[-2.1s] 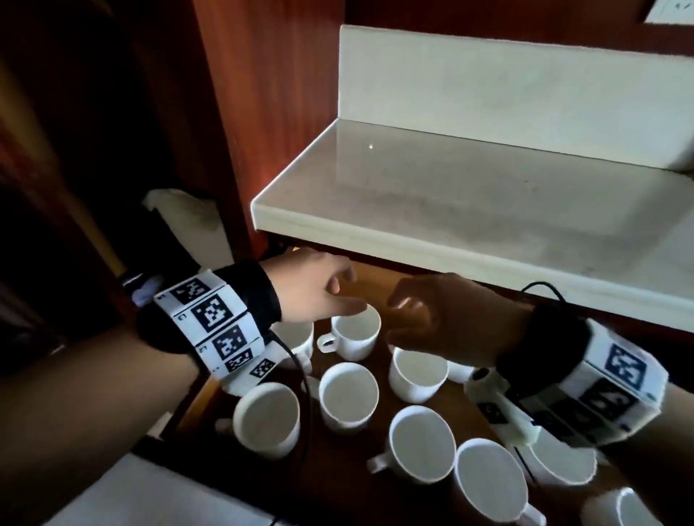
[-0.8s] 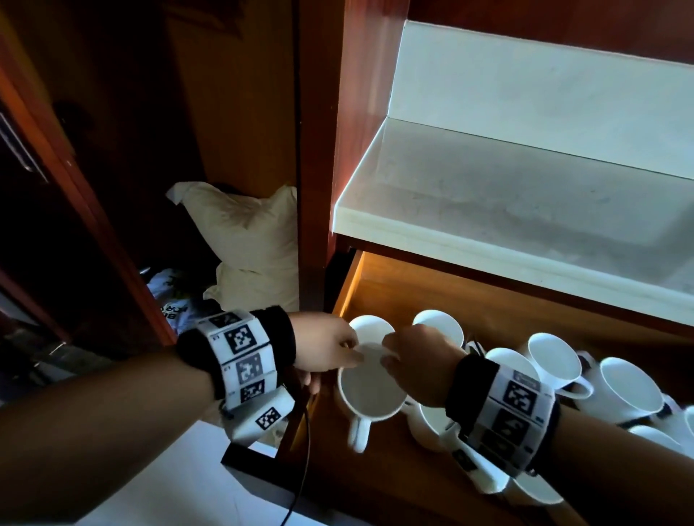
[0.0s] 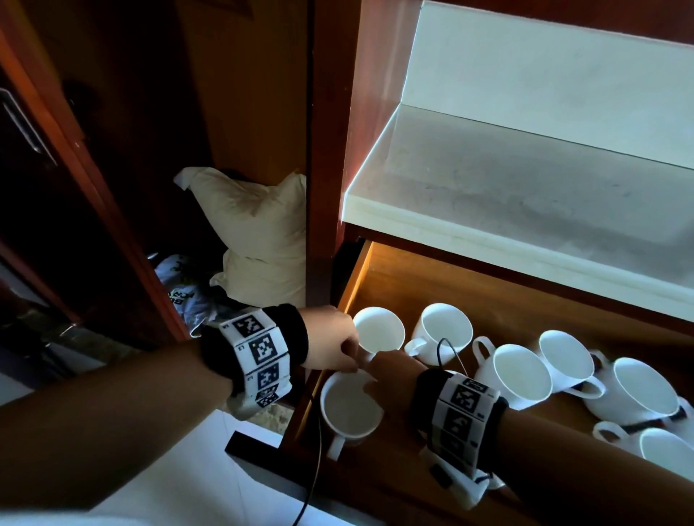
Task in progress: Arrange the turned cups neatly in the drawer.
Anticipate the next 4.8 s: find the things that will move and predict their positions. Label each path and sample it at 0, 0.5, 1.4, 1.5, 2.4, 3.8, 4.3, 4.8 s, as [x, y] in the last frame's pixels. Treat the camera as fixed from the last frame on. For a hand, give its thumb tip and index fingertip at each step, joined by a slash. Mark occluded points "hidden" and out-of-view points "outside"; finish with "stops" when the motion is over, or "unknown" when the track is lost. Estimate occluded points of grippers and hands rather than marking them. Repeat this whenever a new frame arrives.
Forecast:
white mug: [443, 411] [443, 411] [453, 348] [452, 353] [410, 429] [416, 445] stops
white mug: [536, 474] [536, 474] [536, 474] [536, 474] hidden [544, 409] [482, 447] [479, 455]
left hand: [362, 362]/[349, 361] [349, 358]/[334, 355] [427, 328]/[407, 350] [435, 328]/[407, 360] [400, 361]/[357, 369] [537, 356]/[489, 387] [512, 335]/[453, 353] [522, 356]/[461, 364]
right hand: [363, 383]/[356, 358] [417, 344]/[436, 348] [462, 315]/[469, 323] [469, 328]/[474, 335] [408, 397]/[414, 394] [543, 371]/[544, 373] [492, 419]/[492, 417] [476, 438]/[491, 433]

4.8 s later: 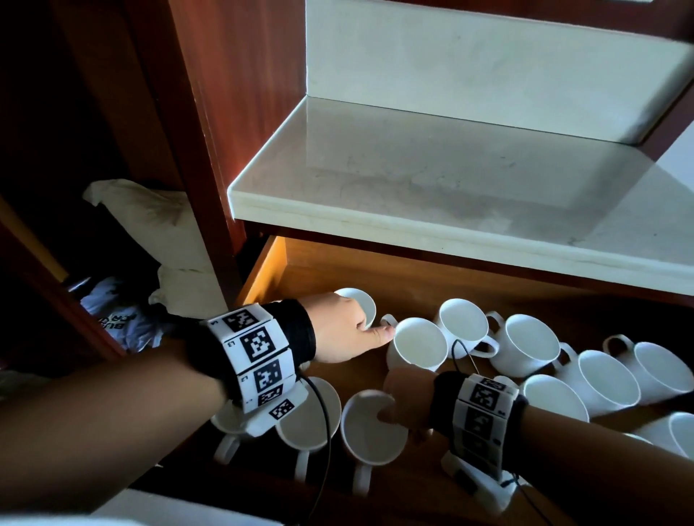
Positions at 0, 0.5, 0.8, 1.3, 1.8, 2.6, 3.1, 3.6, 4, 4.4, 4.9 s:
white mug: [498, 454] [502, 451] [484, 412] [472, 411] [439, 440] [438, 451] stops
white mug: [553, 399] [553, 399] [553, 399] [553, 399] [553, 399] [554, 412] [589, 410] [542, 408] [507, 433] [500, 441] [505, 449]
left hand: [395, 327]/[343, 344] [457, 344]/[397, 353] [483, 367]/[427, 371] [455, 369]/[422, 394] [439, 360]/[393, 377] [477, 366]/[428, 375] [550, 382]/[496, 383] [551, 331]/[494, 377] [505, 332]/[453, 366] [504, 340]/[451, 373] [525, 349]/[474, 380]
right hand: [377, 412]/[396, 405] [498, 434]/[523, 425] [502, 392]/[513, 401] [467, 380]/[476, 381] [444, 416]/[460, 424] [556, 397]/[564, 377] [541, 350]/[536, 347] [526, 378]/[525, 368] [497, 406]/[501, 394] [493, 418]/[500, 402] [524, 401]/[549, 398]

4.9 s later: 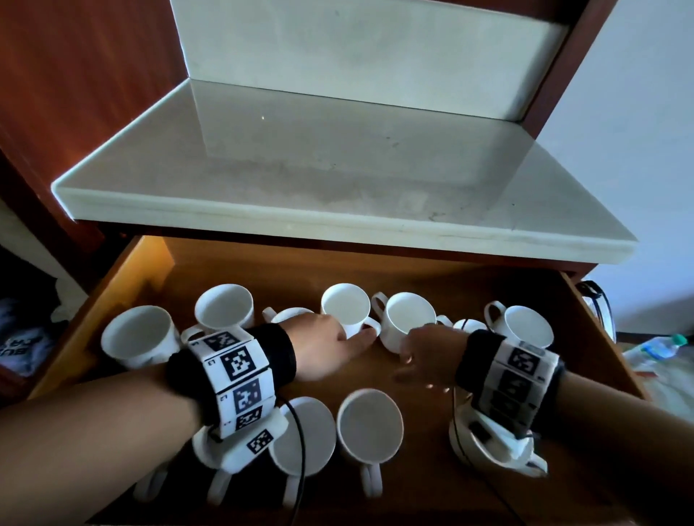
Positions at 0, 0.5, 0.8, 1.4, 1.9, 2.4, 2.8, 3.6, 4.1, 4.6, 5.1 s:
white mug: [488, 442] [505, 428] [504, 392] [461, 404] [441, 424] [436, 433] stops
white mug: [550, 387] [550, 387] [550, 387] [550, 387] [550, 387] [550, 387] [549, 401] [558, 359] [519, 410] [491, 428] [502, 433]
left hand: [376, 328]/[332, 366] [448, 365]/[396, 371] [464, 371]/[420, 370] [455, 349]/[412, 359] [431, 349]/[383, 359] [436, 352]/[391, 364] [455, 354]/[410, 362] [522, 342]/[512, 362] [519, 334]/[449, 335] [492, 335]/[447, 348] [478, 330]/[426, 350]
right hand: [390, 378]/[418, 371] [496, 397]/[493, 388] [480, 357]/[497, 362] [460, 379]/[467, 380] [445, 400]/[451, 397] [435, 417]/[463, 425] [548, 376]/[556, 352] [576, 371]/[582, 391] [524, 395]/[531, 405] [493, 411]/[501, 409] [486, 350]/[516, 376]

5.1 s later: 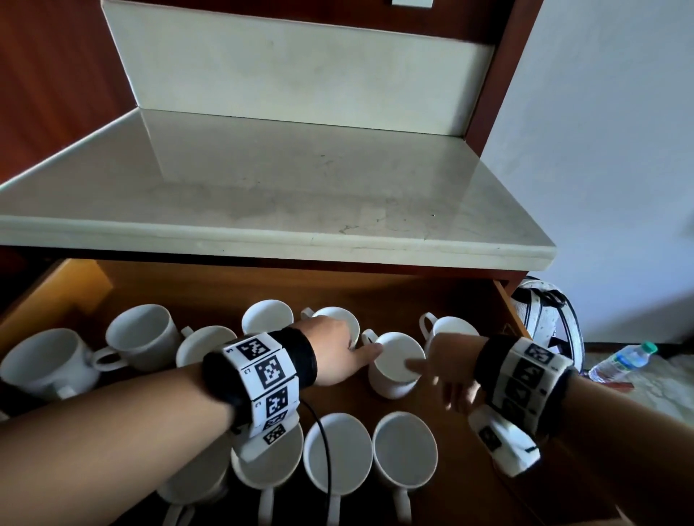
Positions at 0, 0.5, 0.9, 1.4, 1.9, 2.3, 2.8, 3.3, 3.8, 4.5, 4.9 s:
white mug: [396, 364] [415, 346] [461, 331] [485, 427] [467, 445] [470, 455] stops
white mug: [452, 331] [452, 331] [452, 331] [452, 331] [452, 331] [452, 331] [449, 347] [455, 341] [459, 339] [443, 372] [442, 376]
white mug: [337, 321] [337, 321] [337, 321] [337, 321] [337, 321] [337, 321] [337, 321] hidden hidden [335, 338] [334, 338]
left hand: [382, 342]/[328, 364] [393, 329]/[343, 344] [438, 310]/[418, 337] [453, 330]/[401, 359] [441, 338]/[387, 366] [441, 342]/[387, 368] [412, 331]/[363, 367] [445, 325]/[391, 342] [444, 314]/[408, 351] [327, 314]/[306, 335] [335, 312]/[319, 302]
right hand: [404, 363]/[437, 390] [426, 322]/[427, 328] [475, 309]/[491, 330] [482, 400]/[499, 402] [467, 425]/[482, 415] [469, 440]/[490, 431] [461, 350]/[475, 338] [457, 305]/[454, 307] [458, 310]/[465, 316] [444, 347]/[454, 349] [434, 336]/[459, 335]

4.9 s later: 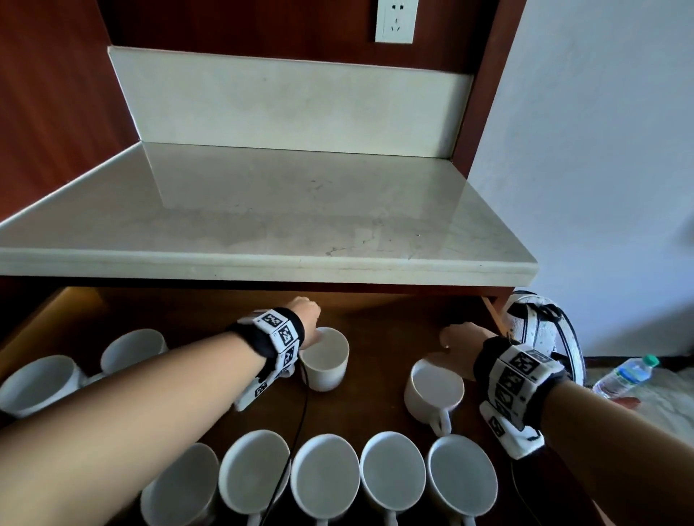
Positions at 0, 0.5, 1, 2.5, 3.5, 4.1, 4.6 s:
white mug: [324, 358] [357, 329] [379, 354] [364, 374] stops
white mug: hidden hidden hidden [262, 352] [310, 382] [291, 373] [291, 373]
white mug: [199, 361] [199, 361] [199, 361] [199, 361] [199, 361] [200, 382] [228, 324]
left hand: [325, 332]/[310, 323] [333, 312]/[325, 315] [354, 303]/[319, 342] [240, 333]/[240, 331] [225, 322]/[210, 329] [203, 363]/[182, 361] [214, 322]/[195, 332]
right hand: [423, 353]/[448, 352] [398, 337]/[422, 344] [388, 322]/[392, 327] [363, 338]/[377, 334] [340, 356]/[347, 358] [322, 347]/[336, 346] [242, 325]/[264, 346]

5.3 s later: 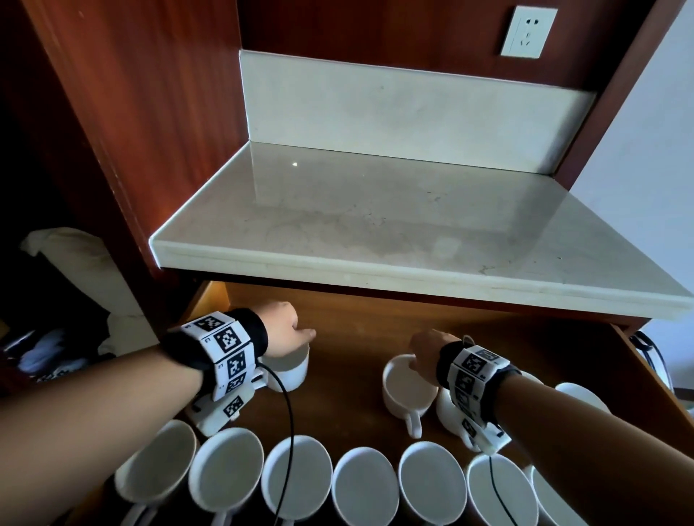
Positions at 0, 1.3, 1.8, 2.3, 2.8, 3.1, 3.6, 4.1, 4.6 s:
white mug: [409, 385] [399, 406] stops
white mug: [285, 367] [348, 321] [351, 377] [354, 386] [358, 396] [357, 395] [361, 395] stops
white mug: [216, 376] [216, 376] [216, 376] [219, 372] [222, 368] [260, 362] [297, 360] [311, 384] [306, 387]
left hand: [314, 326]/[279, 338] [323, 311]/[315, 324] [242, 333]/[219, 326] unknown
right hand: [410, 359]/[413, 347] [358, 307]/[372, 316] [371, 351]/[370, 349] unknown

